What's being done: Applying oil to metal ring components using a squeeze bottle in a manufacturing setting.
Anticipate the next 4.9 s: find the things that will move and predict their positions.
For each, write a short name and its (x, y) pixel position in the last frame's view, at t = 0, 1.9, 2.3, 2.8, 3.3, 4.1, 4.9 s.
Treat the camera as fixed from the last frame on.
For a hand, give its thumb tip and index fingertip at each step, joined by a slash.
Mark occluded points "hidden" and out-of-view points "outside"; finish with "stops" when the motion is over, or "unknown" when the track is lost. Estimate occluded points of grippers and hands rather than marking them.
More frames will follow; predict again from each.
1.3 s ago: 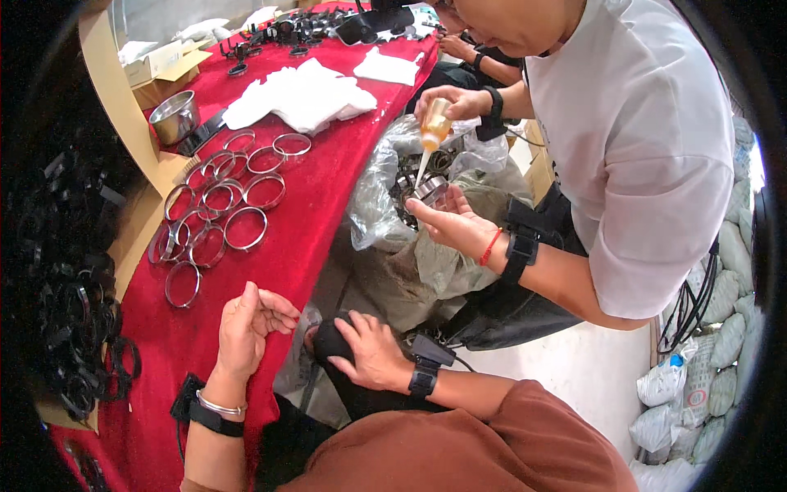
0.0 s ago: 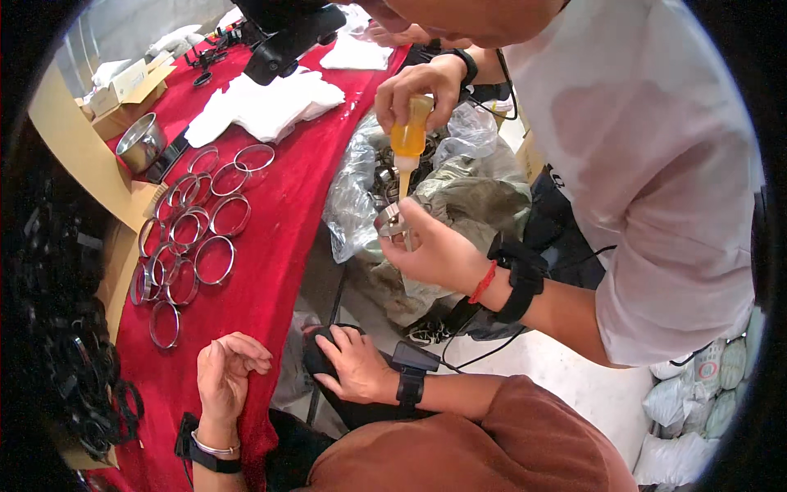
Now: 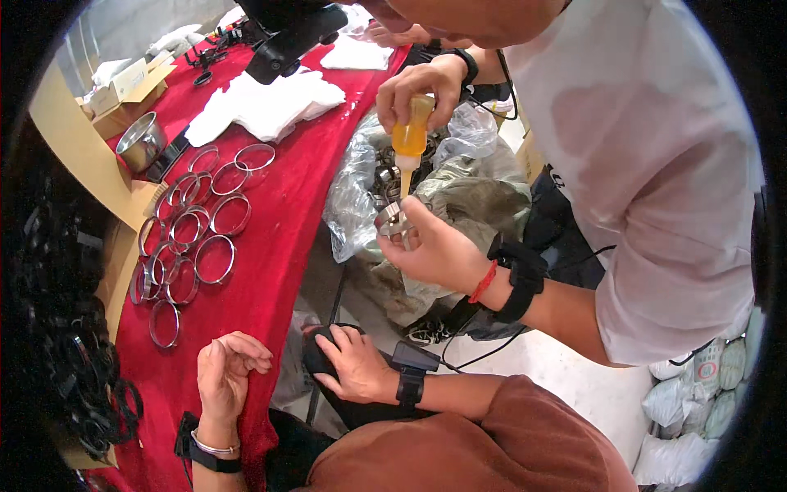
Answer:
left hand: (206, 334)/(254, 353) (239, 350)/(269, 355) (238, 351)/(269, 355) (239, 353)/(270, 355) (242, 354)/(269, 362) (184, 343)/(141, 319) (185, 333)/(150, 313)

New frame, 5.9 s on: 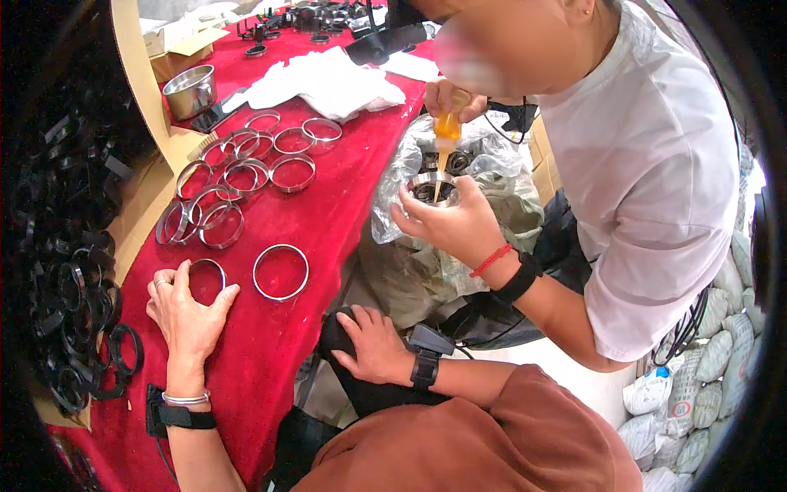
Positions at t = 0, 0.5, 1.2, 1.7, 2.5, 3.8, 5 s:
oil squeeze bottle: (449, 123) (449, 123) (449, 123) (449, 123) (449, 123) (430, 197) (166, 400)
silver metal ring: (205, 282) (205, 282) (205, 282) (205, 282) (205, 282) (205, 282) (185, 380)
left hand: (228, 293)/(185, 263) (226, 293)/(185, 264) (232, 289)/(187, 264) (231, 286)/(186, 255) (227, 291)/(183, 262) (222, 296)/(178, 254) (206, 413)/(171, 322)
right hand: (341, 353)/(344, 315) (339, 352)/(341, 313) (344, 352)/(346, 312) (344, 353)/(346, 315) (387, 109)/(351, 136) (454, 176)/(424, 171) (282, 287)/(266, 245)

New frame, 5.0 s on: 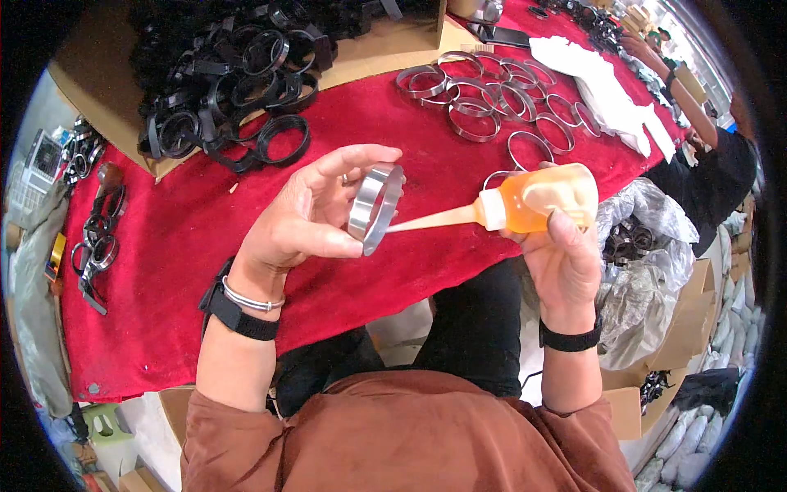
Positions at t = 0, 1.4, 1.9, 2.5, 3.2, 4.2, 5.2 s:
oil squeeze bottle: (541, 200) (517, 213) (624, 192) (652, 221) (644, 208) (639, 210) (620, 184)
silver metal ring: (375, 207) (376, 204) (330, 180) stops
silver metal ring: (503, 191) (503, 191) (503, 191) (502, 193) (431, 197) stops
silver metal ring: (470, 97) (470, 97) (470, 97) (470, 97) (470, 97) (478, 166) (365, 135)
left hand: (357, 255)/(389, 150) (360, 246)/(388, 147) (343, 208)/(337, 135) (496, 219)/(489, 147) (479, 118)/(454, 70) (470, 160)/(469, 125) (373, 162)/(355, 109)
right hand: (556, 213)/(547, 169) (496, 231)/(529, 181) (641, 193)/(627, 178) (650, 223)/(635, 204) (642, 223)/(624, 203) (590, 217)/(626, 173) (615, 186)/(607, 170)

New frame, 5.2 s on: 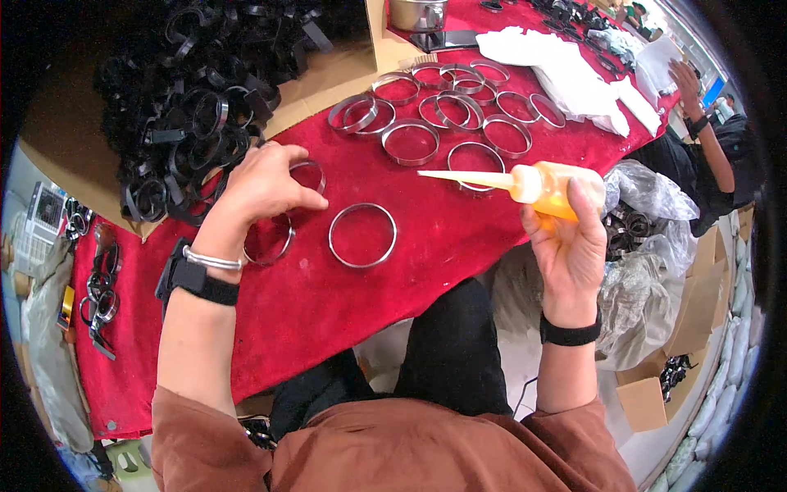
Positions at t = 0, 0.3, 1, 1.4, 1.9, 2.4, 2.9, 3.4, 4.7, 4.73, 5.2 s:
oil squeeze bottle: (557, 189) (567, 195) (528, 164) (508, 180) (550, 173) (574, 182) (578, 164) (526, 157) (600, 174) (604, 175) (574, 164)
silver metal ring: (353, 113) (355, 109) (356, 158) (358, 159) (349, 155) (363, 174) stops
silver metal ring: (370, 118) (370, 118) (370, 118) (370, 118) (370, 118) (370, 118) (372, 112) (372, 151) hidden hidden hidden
silver metal ring: (409, 143) (409, 143) (409, 143) (409, 143) (409, 143) (409, 143) (409, 143) (409, 143) (414, 118) (417, 120) (433, 136)
left hand: (316, 204)/(296, 153) (364, 119)/(336, 83) (335, 119)/(371, 130) (344, 122)/(372, 132) (362, 161)/(330, 134) (353, 131)/(347, 82) (360, 103)/(385, 91) (352, 133)/(385, 131) (427, 138)/(401, 94) (426, 125)/(409, 94) (417, 96)/(440, 114)
right hand: (574, 185)/(564, 167) (583, 193)/(573, 173) (503, 174)/(543, 131) (477, 198)/(525, 148) (565, 165)/(555, 153) (590, 178)/(580, 161) (594, 162)/(584, 141) (500, 166)/(540, 125) (616, 172)/(608, 156) (617, 173)/(610, 156) (557, 167)/(583, 142)

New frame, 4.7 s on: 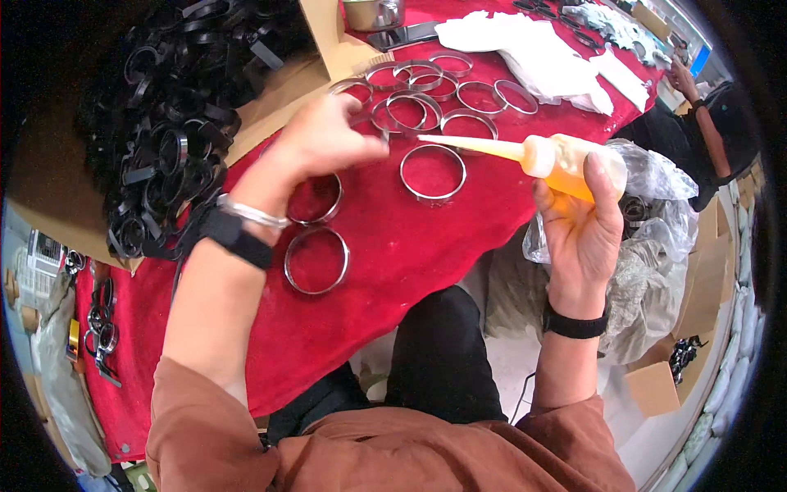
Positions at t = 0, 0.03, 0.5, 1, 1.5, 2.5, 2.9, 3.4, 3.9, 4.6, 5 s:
oil squeeze bottle: (574, 167) (579, 168) (533, 163) (524, 162) (574, 184) (562, 151) (554, 156) (570, 162) (580, 154) (559, 149) (587, 154)
silver metal ring: (364, 129) (363, 132) (364, 153) (363, 156) (392, 225) stops
silver metal ring: (398, 114) (398, 114) (398, 114) (398, 114) (398, 114) (414, 126) (409, 129) (355, 145) (340, 153) stops
silver metal ring: (414, 112) (414, 112) (414, 112) (414, 112) (414, 112) (414, 112) (414, 112) (414, 112) (418, 104) (430, 118) (403, 121)
left hand: (380, 148)/(353, 104) (375, 135)/(360, 103) (345, 112)/(381, 124) (351, 121)/(382, 125) (423, 187)/(389, 129) (405, 101)/(428, 101) (408, 114)/(421, 108) (374, 154)/(343, 117) (419, 97)/(413, 98) (418, 91)/(435, 105) (418, 132)/(387, 125)
right hand: (592, 163)/(583, 144) (594, 164)/(585, 144) (509, 170)/(546, 134) (516, 157)/(522, 135) (592, 177)/(583, 164) (546, 148)/(568, 129) (537, 154)/(560, 131) (585, 156)/(580, 145) (594, 149)/(587, 135) (556, 140)/(561, 126) (602, 148)/(598, 138)

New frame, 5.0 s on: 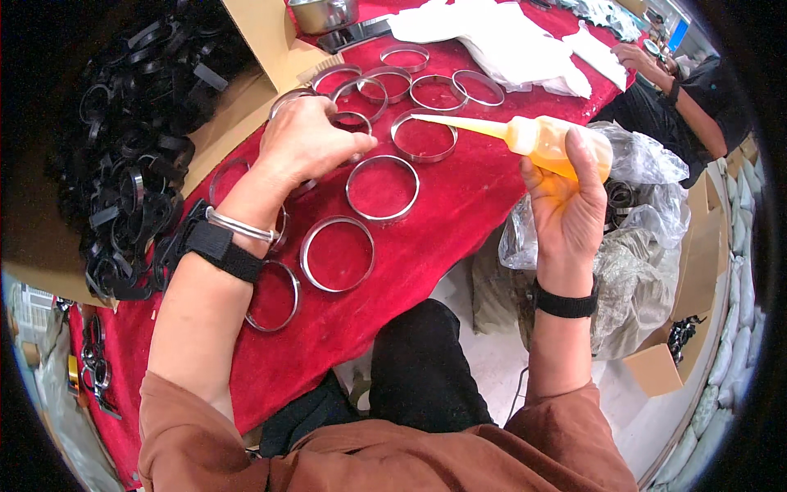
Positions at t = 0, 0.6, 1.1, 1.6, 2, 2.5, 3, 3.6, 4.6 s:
oil squeeze bottle: (559, 148) (577, 156) (577, 146) (533, 128) (538, 138) (559, 154) (565, 155) (539, 131) (541, 128)
silver metal ring: hidden hidden hidden hidden hidden (236, 177) (236, 177) (342, 120) (286, 111)
silver metal ring: (346, 133) (345, 148) (337, 154) stops
silver metal ring: (359, 98) (359, 98) (373, 85) (381, 116) (380, 119) (216, 384) (206, 376) stops
left hand: (366, 141)/(335, 136) (360, 164)/(327, 125) (375, 78)/(371, 71) (369, 91)/(396, 97) (366, 93)/(394, 100) (234, 404)/(202, 355) (270, 180)/(240, 155) (332, 82)/(357, 95) (309, 98)/(297, 100)
right hand: (577, 140)/(572, 127) (591, 154)/(585, 139) (593, 141)/(586, 122) (516, 125)/(544, 98) (548, 123)/(540, 111) (590, 147)/(575, 130) (593, 151)/(576, 136) (549, 123)/(542, 106) (561, 120)/(550, 109)

